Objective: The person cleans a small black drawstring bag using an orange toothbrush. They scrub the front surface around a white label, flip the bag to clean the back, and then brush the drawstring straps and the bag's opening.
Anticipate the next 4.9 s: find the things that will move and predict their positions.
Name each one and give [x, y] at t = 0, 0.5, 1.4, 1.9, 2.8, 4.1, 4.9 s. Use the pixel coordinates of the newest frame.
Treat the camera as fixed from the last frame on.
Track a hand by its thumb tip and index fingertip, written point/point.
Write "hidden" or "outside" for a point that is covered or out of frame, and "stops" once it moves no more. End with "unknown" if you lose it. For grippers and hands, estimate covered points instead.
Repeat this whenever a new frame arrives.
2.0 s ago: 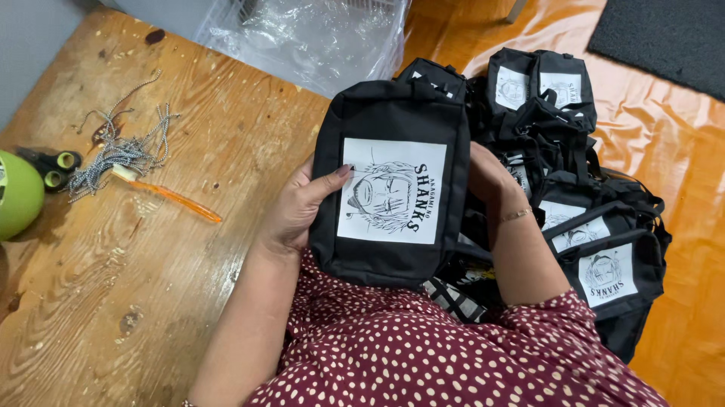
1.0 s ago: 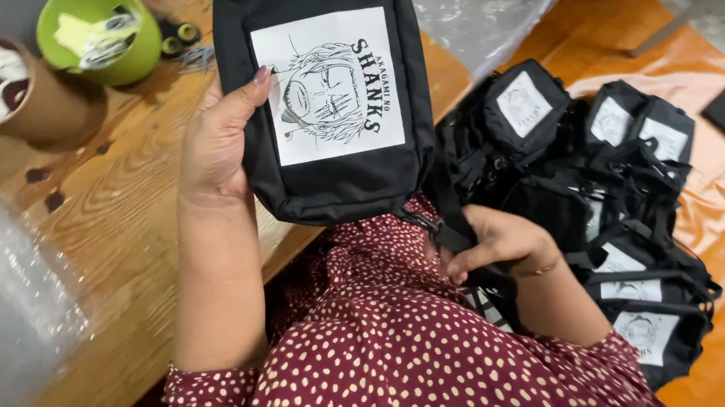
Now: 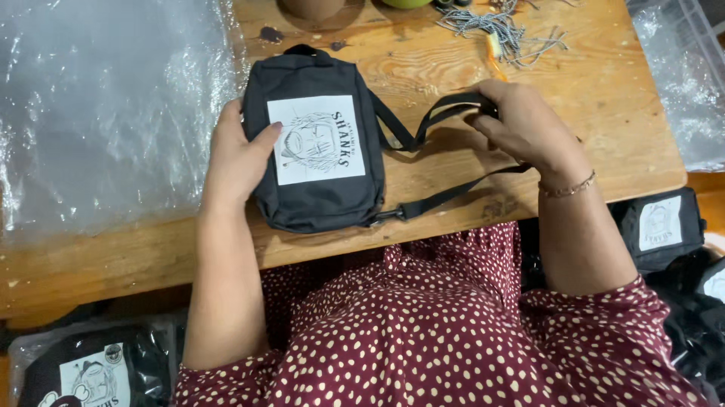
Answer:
small black bag with white label: [316, 142] [323, 141] [327, 139] [335, 138] [339, 140] stops
orange toothbrush: [498, 74] [498, 74] [430, 90] [371, 85] [381, 69] [330, 60] [372, 57]
left hand: [274, 122]/[256, 101] [353, 164]/[316, 118] [408, 180]/[388, 129] [408, 192]/[410, 151] [388, 173]/[388, 141] [383, 146]/[379, 108] [384, 147]/[382, 108]
right hand: [475, 119]/[469, 114] [428, 156]/[438, 121] [460, 93]/[458, 94] [390, 87]/[409, 89] [423, 87]/[425, 83] [369, 75]/[377, 67] [416, 70]/[437, 65]

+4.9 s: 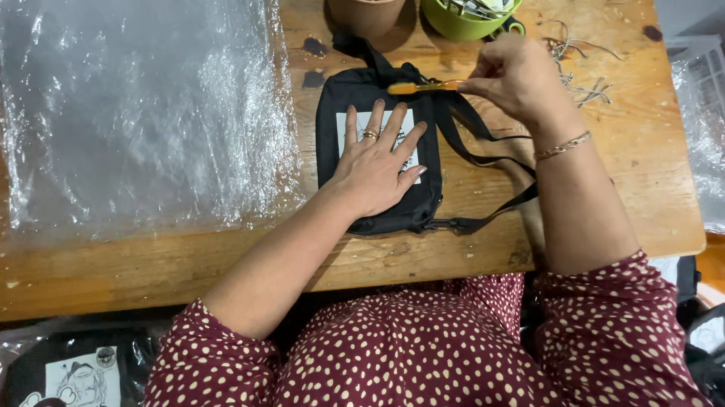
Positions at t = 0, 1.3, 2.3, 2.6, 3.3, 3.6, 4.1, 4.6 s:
orange toothbrush: [439, 86] [384, 89] [464, 199] [452, 133] [438, 173] [452, 119] [462, 201] [423, 210]
left hand: [423, 167]/[423, 125] [423, 166]/[421, 124] [416, 144]/[405, 117] [419, 145]/[403, 117] [398, 124]/[385, 88] [389, 113]/[381, 82] [384, 109]/[381, 82] [378, 108]/[384, 87]
right hand: [460, 87]/[483, 85] [400, 90]/[421, 87] [488, 206]/[500, 199] [470, 146]/[485, 147] [455, 180]/[472, 181] [467, 126]/[490, 132] [492, 204]/[521, 206] [450, 209]/[479, 209]

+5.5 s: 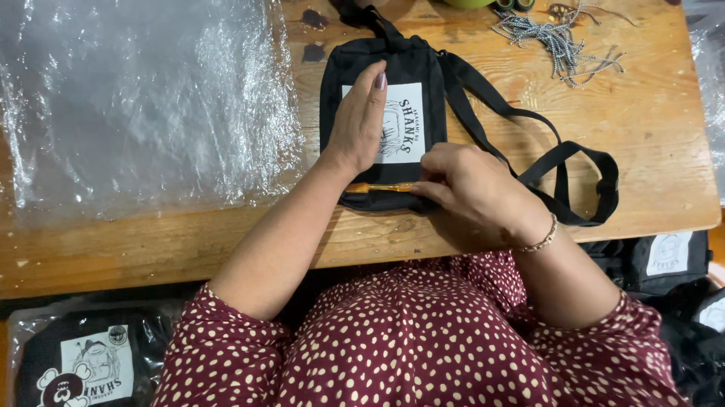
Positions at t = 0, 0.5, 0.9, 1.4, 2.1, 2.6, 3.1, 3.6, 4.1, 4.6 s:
orange toothbrush: [397, 188] [427, 185] [472, 157] [451, 158] [458, 150] [459, 162] [453, 169] [430, 87] [454, 108] [394, 65]
left hand: [379, 78]/[385, 63] [380, 80]/[386, 67] [370, 73]/[384, 64] [369, 75]/[384, 65] [393, 88]/[394, 75] [398, 92]/[397, 75] [399, 94]/[396, 76] [413, 105]/[387, 62] [395, 87]/[364, 47] [434, 142]/[411, 106]
right hand: [413, 188]/[439, 185] [446, 189]/[469, 186] [498, 160]/[513, 159] [476, 157]/[499, 153] [480, 151]/[507, 156] [483, 163]/[505, 163] [478, 169]/[488, 167] [445, 94]/[470, 95] [467, 119]/[488, 120] [412, 70]/[429, 64]

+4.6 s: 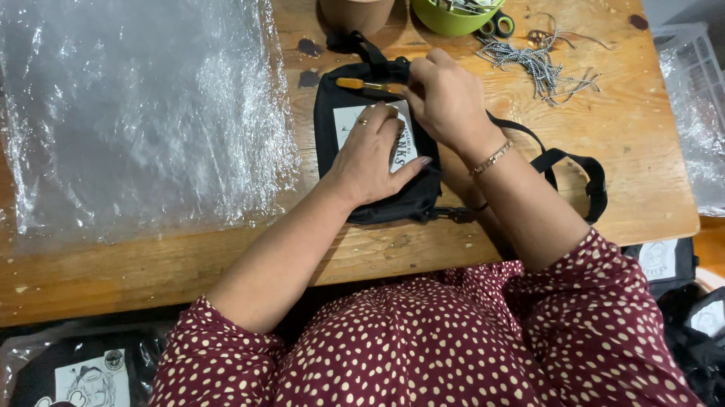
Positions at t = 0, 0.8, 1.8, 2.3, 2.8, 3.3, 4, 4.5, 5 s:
small black bag with white label: [377, 141] [376, 141] [379, 141] [379, 142] [378, 142] [379, 141] [381, 142] [387, 149] [500, 77]
orange toothbrush: [386, 87] [376, 104] [436, 84] [436, 193] [403, 174] [477, 174] [452, 67] [417, 49] [497, 147]
left hand: [427, 160]/[404, 125] [427, 163]/[401, 134] [423, 151]/[400, 122] [390, 107]/[390, 98] [369, 92]/[389, 89] [396, 111]/[399, 105] [388, 112]/[374, 144] [360, 108]/[381, 118] [315, 82]/[360, 109]
right hand: [404, 91]/[419, 86] [399, 100]/[412, 89] [456, 89]/[477, 88] [458, 192]/[468, 185] [410, 175]/[433, 170] [500, 172]/[533, 174] [441, 110]/[474, 87] [411, 115]/[449, 99] [529, 123]/[528, 96]

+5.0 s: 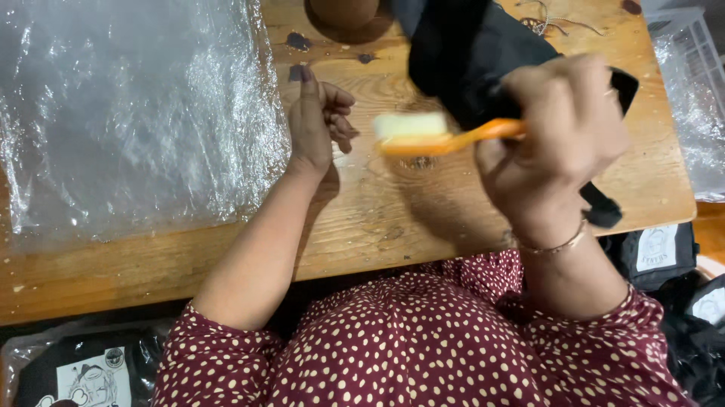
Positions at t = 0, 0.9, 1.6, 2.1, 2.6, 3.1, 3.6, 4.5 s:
small black bag with white label: [481, 62] [400, 123] [400, 120] [395, 122] [395, 121] [385, 117] [376, 127] [370, 124]
orange toothbrush: [481, 133] [450, 77] [404, 107] [396, 105] [387, 113] [423, 77] [410, 89] [454, 103]
left hand: [302, 76]/[350, 102] [381, 124]/[358, 77] [405, 158]/[343, 80] [404, 163]/[334, 81] [402, 158]/[334, 84] [401, 151]/[331, 94] [403, 149]/[368, 82] [413, 157]/[361, 86]
right hand: [511, 107]/[511, 80] [472, 103]/[475, 86] [426, 125]/[415, 108] [412, 121]/[406, 103] [398, 121]/[397, 107] [438, 88]/[438, 79] [419, 96]/[417, 90] [474, 110]/[476, 103]

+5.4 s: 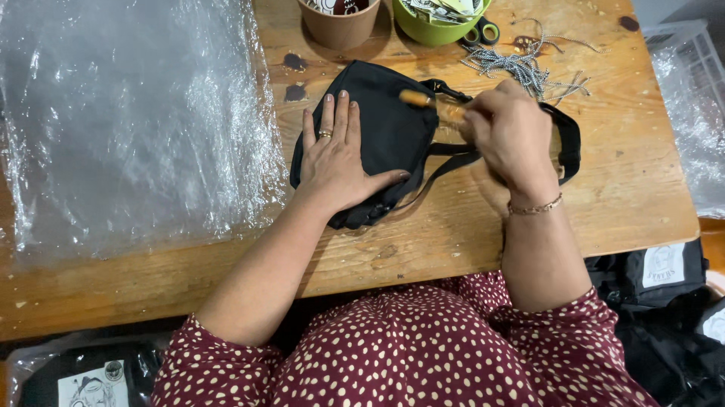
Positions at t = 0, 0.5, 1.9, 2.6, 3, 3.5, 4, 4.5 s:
orange toothbrush: [446, 110] [414, 94] [427, 147] [419, 172] [413, 180] [386, 172] [367, 169] [380, 147]
left hand: [409, 176]/[355, 105] [408, 173]/[353, 103] [364, 116]/[343, 96] [370, 123]/[347, 96] [370, 127]/[346, 97] [354, 111]/[344, 96] [334, 92]/[335, 93] [337, 93]/[334, 93]
right hand: [466, 117]/[469, 113] [424, 98]/[437, 101] [445, 151]/[447, 145] [435, 173]/[433, 165] [428, 181]/[428, 173] [393, 171]/[404, 166] [381, 169]/[388, 166] [390, 151]/[395, 145]

